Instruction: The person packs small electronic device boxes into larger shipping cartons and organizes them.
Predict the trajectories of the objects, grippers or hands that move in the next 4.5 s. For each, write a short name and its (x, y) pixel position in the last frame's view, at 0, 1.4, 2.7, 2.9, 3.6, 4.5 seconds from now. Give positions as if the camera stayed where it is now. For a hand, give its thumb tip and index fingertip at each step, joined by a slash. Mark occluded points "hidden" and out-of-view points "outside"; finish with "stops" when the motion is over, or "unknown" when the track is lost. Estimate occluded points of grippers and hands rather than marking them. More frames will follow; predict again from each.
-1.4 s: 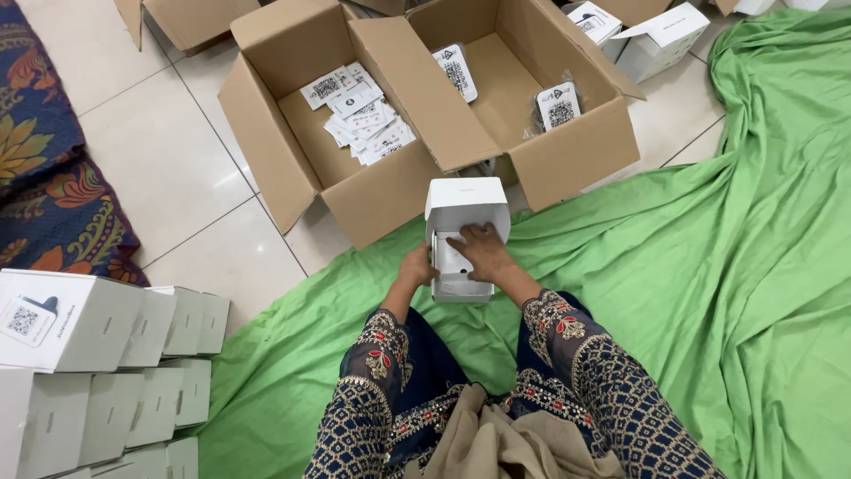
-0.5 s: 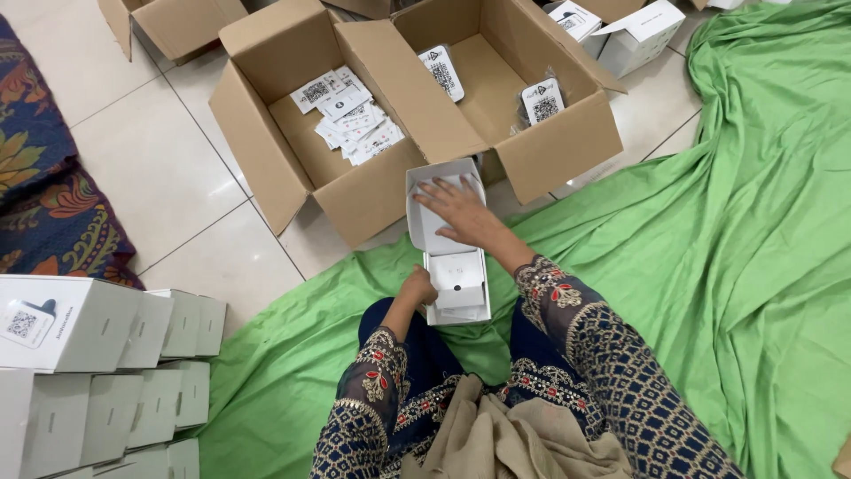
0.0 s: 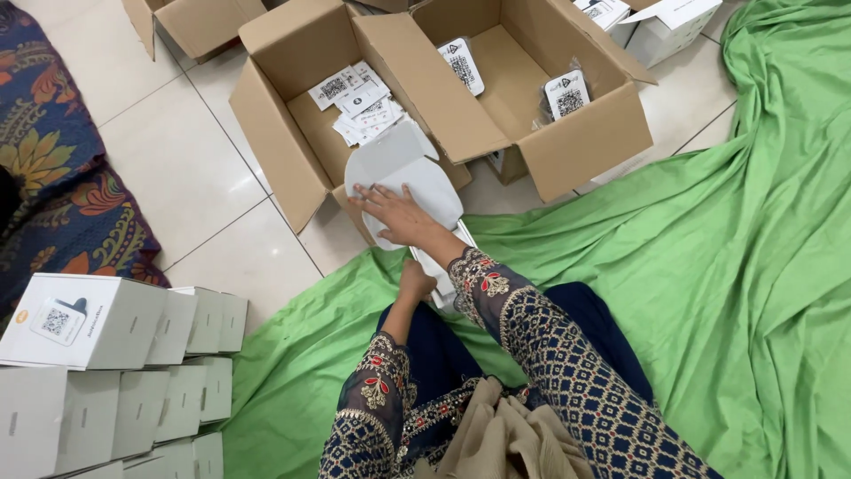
white JioVoiceBox retail box: (423, 233) (461, 251) stops
plastic-wrapped QR code device: (566, 97) (567, 107) (469, 150) (493, 188) (451, 224) (470, 231)
left hand: (430, 280)/(412, 271) (548, 125)/(538, 107) (475, 170)/(479, 174) (469, 181)/(433, 165) (422, 151)/(428, 165) (444, 216)/(449, 224)
right hand: (383, 236)/(349, 199) (530, 154)/(536, 151) (474, 85)/(486, 100) (455, 113)/(469, 124) (448, 218)/(458, 182) (458, 208)/(475, 195)

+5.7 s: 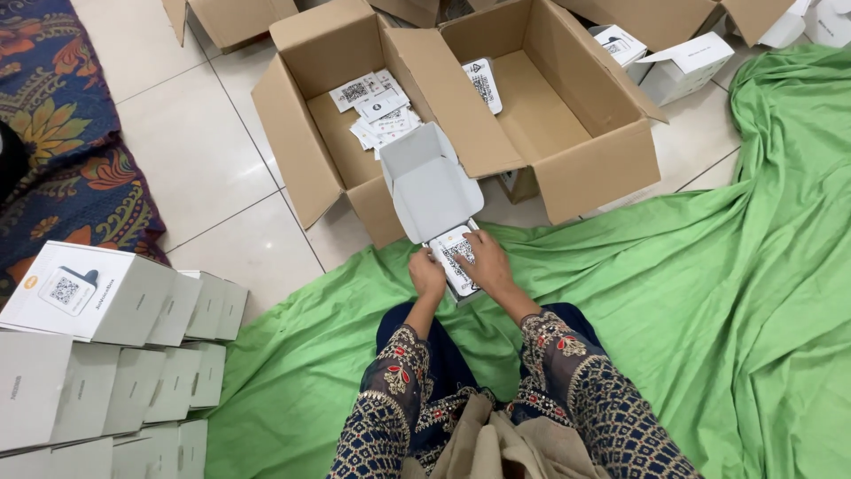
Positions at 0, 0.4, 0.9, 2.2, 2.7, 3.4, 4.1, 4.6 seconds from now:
QR code card: hidden hidden hidden hidden (397, 158) (396, 156) (347, 80) (406, 133)
left hand: (436, 262)/(431, 250) (442, 268)/(430, 256) (446, 263)/(430, 261) (371, 154)/(365, 146) (395, 171)/(399, 156) (382, 200)/(400, 151) (317, 96)/(318, 100) (365, 124)/(364, 118)
right hand: (455, 258)/(465, 234) (470, 299)/(453, 240) (474, 298)/(452, 235) (389, 129)/(393, 136) (390, 137)/(395, 141) (404, 155)/(408, 153) (383, 107)/(383, 98) (440, 145)/(455, 126)

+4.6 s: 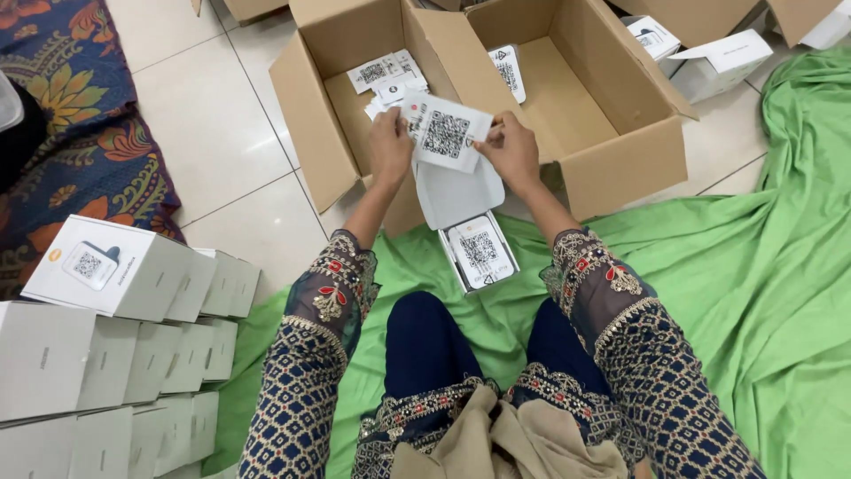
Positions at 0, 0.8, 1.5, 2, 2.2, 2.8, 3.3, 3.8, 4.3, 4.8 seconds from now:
white JioVoiceBox retail box: (469, 226) (469, 226) (469, 226) (463, 233) (465, 230) (478, 251) (484, 253) (488, 250) (489, 245) (485, 260)
QR code card: (443, 132) (476, 252) (477, 259) (475, 263) (475, 263) (475, 263) hidden hidden hidden hidden
left hand: (401, 119)/(400, 112) (457, 243)/(461, 229) (450, 244)/(453, 237) (417, 221)/(431, 220) (419, 223)/(431, 221) (429, 223)/(438, 229) (439, 224)/(442, 231) (445, 222)/(448, 227) (444, 217)/(448, 223) (459, 243)/(439, 243)
right hand: (475, 146)/(492, 127) (491, 268)/(505, 247) (487, 258)/(496, 232) (484, 225)/(481, 208) (494, 221)/(486, 207) (519, 199)/(503, 209) (515, 186)/(498, 213) (502, 199)/(493, 216) (501, 197)/(491, 214) (497, 231)/(502, 220)

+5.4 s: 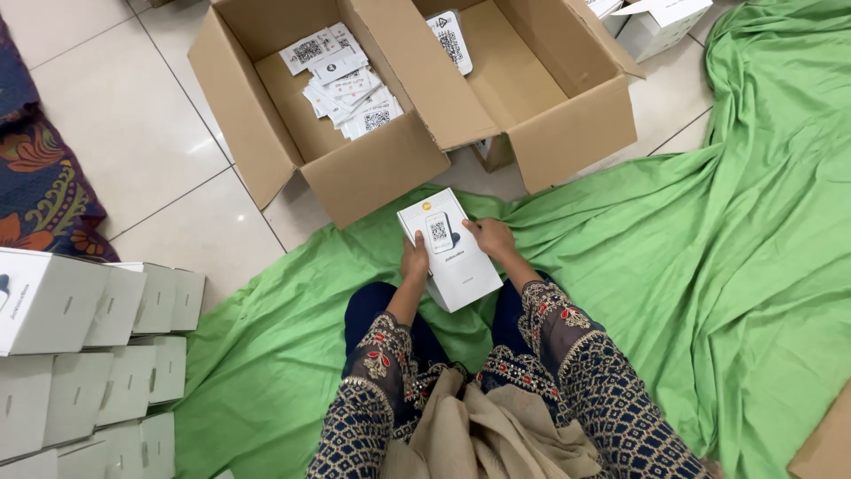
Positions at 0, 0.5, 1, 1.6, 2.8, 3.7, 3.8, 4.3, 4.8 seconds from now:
white JioVoiceBox retail box: (448, 249) (455, 215) (456, 220) (456, 218) (459, 213) (457, 214) stops
left hand: (419, 232)/(406, 236) (420, 165)/(415, 180) (430, 173)/(427, 180) (430, 172)/(424, 177) (427, 177)/(424, 182) (425, 184)/(421, 185) (425, 184)/(421, 182) (426, 191)/(421, 185) (426, 199)/(425, 187)
right hand: (461, 222)/(476, 234) (465, 155)/(477, 194) (458, 203)/(449, 192) (457, 198)/(449, 193) (488, 165)/(485, 164) (483, 165)/(481, 158) (482, 165)/(481, 158) (480, 170)/(471, 163) (479, 175)/(473, 168)

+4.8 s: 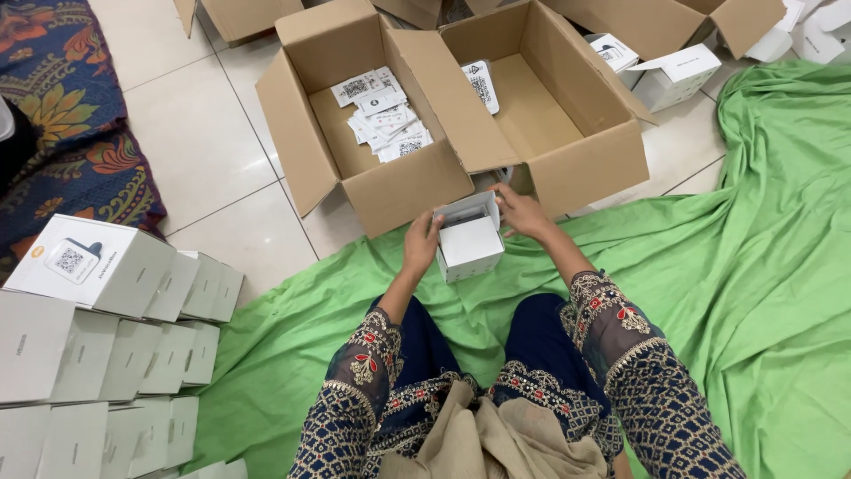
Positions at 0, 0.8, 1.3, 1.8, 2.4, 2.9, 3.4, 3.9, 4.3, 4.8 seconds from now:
white JioVoiceBox retail box: (469, 239) (469, 244) (469, 252) (460, 254) (459, 242) (467, 256) (279, 192) outside outside (5, 284)
left hand: (442, 219)/(442, 208) (449, 256)/(449, 234) (454, 258)/(441, 225) (455, 232)/(450, 233) (448, 223)/(445, 232) (458, 229)/(472, 239) (310, 205)/(240, 190) (23, 262)/outside (67, 258)/(29, 238) (81, 224)/(79, 219)
right hand: (495, 199)/(489, 193) (504, 231)/(496, 215) (493, 260)/(481, 216) (457, 233)/(472, 225) (469, 220)/(475, 221) (485, 224)/(488, 232) (351, 167)/(345, 168) (99, 202)/(91, 193) (99, 236)/(112, 210) (113, 226)/(108, 217)

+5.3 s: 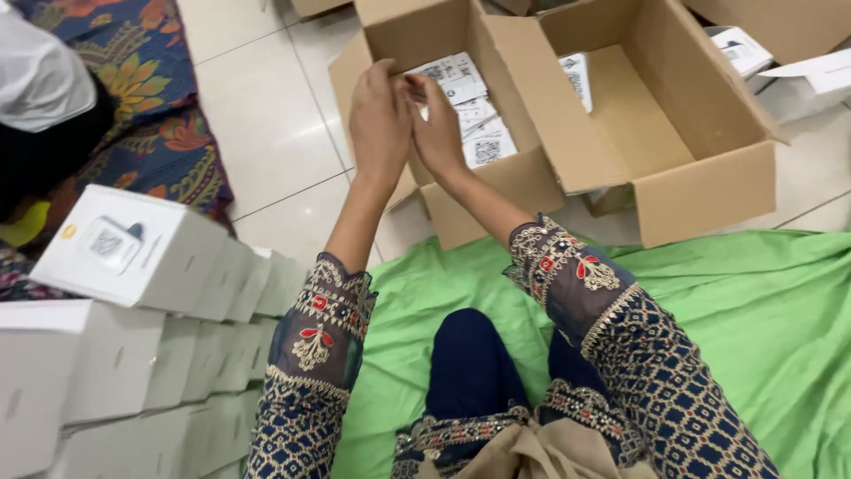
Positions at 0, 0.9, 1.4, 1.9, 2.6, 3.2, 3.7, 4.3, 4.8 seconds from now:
white JioVoiceBox retail box: (808, 85) (808, 85) (808, 85) (827, 62) outside (639, 156) (475, 238) (544, 202) (543, 192)
open brown carton of devices: (638, 109) (638, 109) (621, 97) (633, 105) (616, 118) (668, 130) stops
left hand: (399, 84)/(389, 64) (566, 145)/(563, 136) (710, 82)/(724, 54) (735, 93)/(721, 93) (818, 212)/(762, 181) (570, 130)/(588, 141) (453, 216)/(477, 221) (532, 208)/(505, 218) (512, 252)/(484, 247)
right hand: (403, 94)/(408, 76) (556, 165)/(559, 176) (716, 88)/(721, 75) (754, 91)/(754, 94) outside (650, 162)/(643, 151) (505, 210)/(485, 191) (587, 175)/(584, 162) (616, 101)/(617, 79)

